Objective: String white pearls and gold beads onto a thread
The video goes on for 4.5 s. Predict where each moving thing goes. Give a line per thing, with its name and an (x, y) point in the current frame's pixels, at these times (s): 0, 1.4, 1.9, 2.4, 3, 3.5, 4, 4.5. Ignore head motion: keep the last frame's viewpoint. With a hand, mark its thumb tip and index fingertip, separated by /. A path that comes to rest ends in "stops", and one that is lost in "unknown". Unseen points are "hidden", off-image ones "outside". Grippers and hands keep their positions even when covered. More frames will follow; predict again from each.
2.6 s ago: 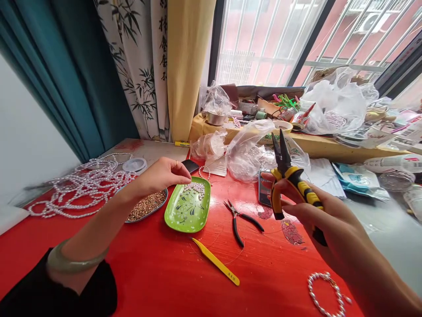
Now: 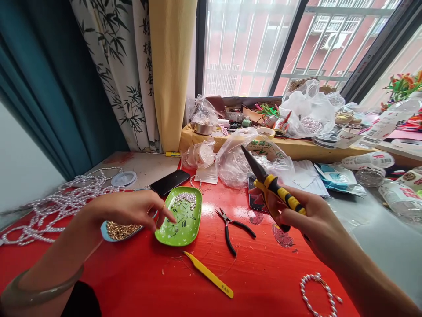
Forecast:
yellow and black pliers: (270, 187) (232, 218) (229, 219) (237, 205) (225, 211) stops
thin beading thread with clasp: (210, 251) (203, 256) (207, 259) (188, 247) (175, 241) (189, 231) (220, 212) (228, 212)
right hand: (275, 214)/(278, 215) (234, 237)/(223, 232) (230, 241)/(226, 235) (233, 211)/(233, 204) (220, 208)/(219, 208) (192, 196)/(190, 197) (242, 157)/(242, 160) (262, 154)/(256, 151)

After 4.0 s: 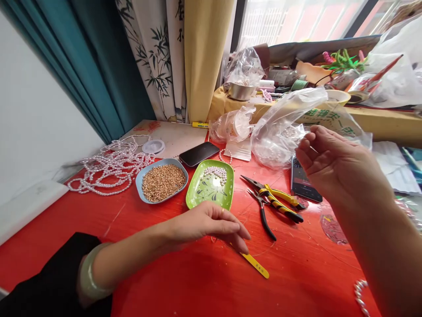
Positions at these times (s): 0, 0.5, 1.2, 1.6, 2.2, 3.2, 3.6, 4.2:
thin beading thread with clasp: (270, 198) (281, 198) (278, 197) (269, 195) (272, 197) (254, 224) (252, 220) (244, 208)
white pearl: hidden hidden hidden hidden hidden hidden (221, 176) (232, 182)
left hand: (246, 232)/(252, 242) (240, 247)/(255, 240) (237, 247)/(246, 256) (229, 227)/(241, 246) (222, 255)/(223, 274) (208, 180)/(210, 182) (218, 176)/(218, 176) (233, 180)/(230, 178)
right hand: (314, 128)/(313, 132) (345, 125)/(334, 120) (325, 138)/(331, 136) (323, 138)/(327, 148) (303, 136)/(320, 144) (251, 164)/(254, 175) (245, 169)/(248, 181) (253, 188)/(245, 190)

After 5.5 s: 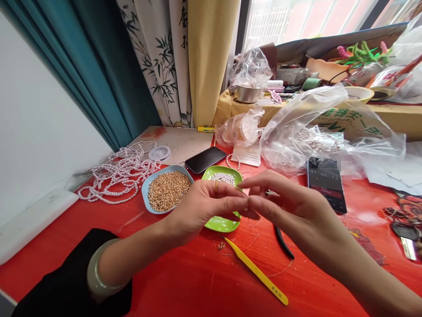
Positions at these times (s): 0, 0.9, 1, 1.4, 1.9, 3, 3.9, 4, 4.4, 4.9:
thin beading thread with clasp: (251, 229) (288, 248) (276, 235) (245, 237) (245, 234) (244, 221) (256, 229) (256, 229) (264, 213) (289, 203)
white pearl: hidden (247, 219) (241, 204) (237, 193) (236, 189) (243, 197) (253, 214) (254, 216) (259, 224) (260, 230)
left hand: (249, 199)/(251, 205) (255, 214)/(251, 219) (249, 196)/(246, 202) (241, 184)/(238, 188) (240, 181)/(236, 187) (249, 191)/(245, 193) (266, 219)/(269, 230) (268, 219)/(270, 226) (269, 225)/(267, 220) (271, 239)/(259, 228)
right hand: (244, 195)/(238, 190) (343, 133)/(352, 131) (304, 149)/(303, 145) (236, 202)/(235, 193) (235, 204)/(234, 211) (238, 204)/(241, 223) (254, 193)/(256, 214) (259, 194)/(260, 212) (271, 181)/(263, 190) (346, 136)/(342, 137)

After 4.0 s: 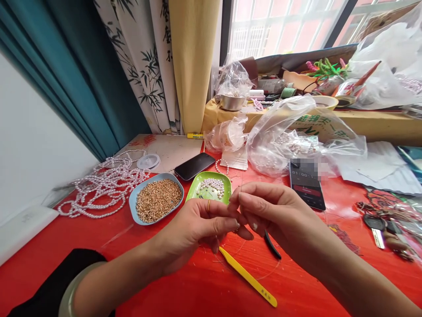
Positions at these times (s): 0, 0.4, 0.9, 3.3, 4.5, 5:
thin beading thread with clasp: (236, 231) (243, 215) (264, 204) hidden hidden hidden
white pearl: (235, 218) (240, 225) (241, 231) hidden hidden hidden
left hand: (247, 220)/(249, 227) (247, 226)/(247, 221) (250, 239)/(240, 230) (170, 204)/(175, 205) (198, 206)/(194, 204) (191, 205)/(187, 202)
right hand: (237, 197)/(238, 214) (246, 184)/(240, 193) (306, 141)/(303, 142) unknown

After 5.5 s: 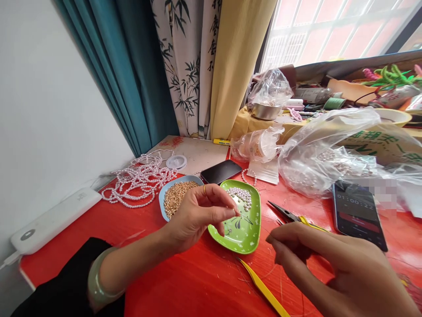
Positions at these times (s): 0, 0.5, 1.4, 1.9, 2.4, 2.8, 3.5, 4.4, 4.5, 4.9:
thin beading thread with clasp: hidden (263, 263) (260, 247) (259, 247) (256, 243) (255, 241) (257, 241) (253, 244) (253, 243) (290, 282)
gold bead: (237, 212) (241, 221) (252, 240) (251, 240) (251, 237) (250, 235) (250, 233) (249, 231) (249, 233) hidden
left hand: (238, 215)/(233, 209) (243, 222)/(245, 219) (256, 242)/(248, 238) (255, 241)/(246, 236) (253, 239)/(246, 234) (250, 238)/(248, 230) (250, 234)/(248, 230) (249, 233)/(249, 221) (250, 234)/(249, 222) (236, 208)/(239, 205)

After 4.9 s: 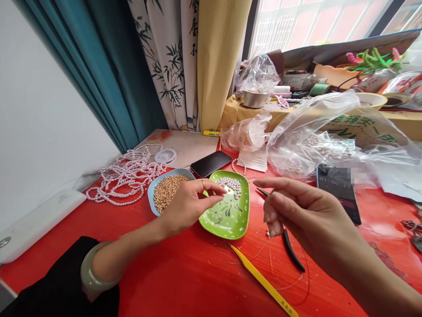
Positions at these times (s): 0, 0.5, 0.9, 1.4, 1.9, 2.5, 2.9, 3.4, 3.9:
thin beading thread with clasp: (272, 260) (303, 269) (305, 267) (308, 267) (299, 253) (297, 252) (295, 250) (293, 247) (290, 251)
white pearl: (268, 234) (282, 236) (288, 238) (290, 237) (289, 235) (290, 238) (289, 238) (287, 237) (285, 237)
left hand: (225, 196)/(227, 193) (235, 197)/(240, 198) (232, 195)/(236, 198) (231, 190)/(238, 191) (237, 190)/(237, 192) (275, 186)/(270, 183) (274, 186)/(267, 182) (279, 195)/(278, 186) (275, 192)/(288, 191)
right hand: (266, 192)/(255, 186) (299, 176)/(301, 181) (305, 171)/(300, 180) (327, 166)/(324, 159) (317, 169)/(307, 173) (306, 205)/(299, 216) (307, 209)/(302, 222) (288, 203)/(284, 210) (270, 201)/(265, 196)

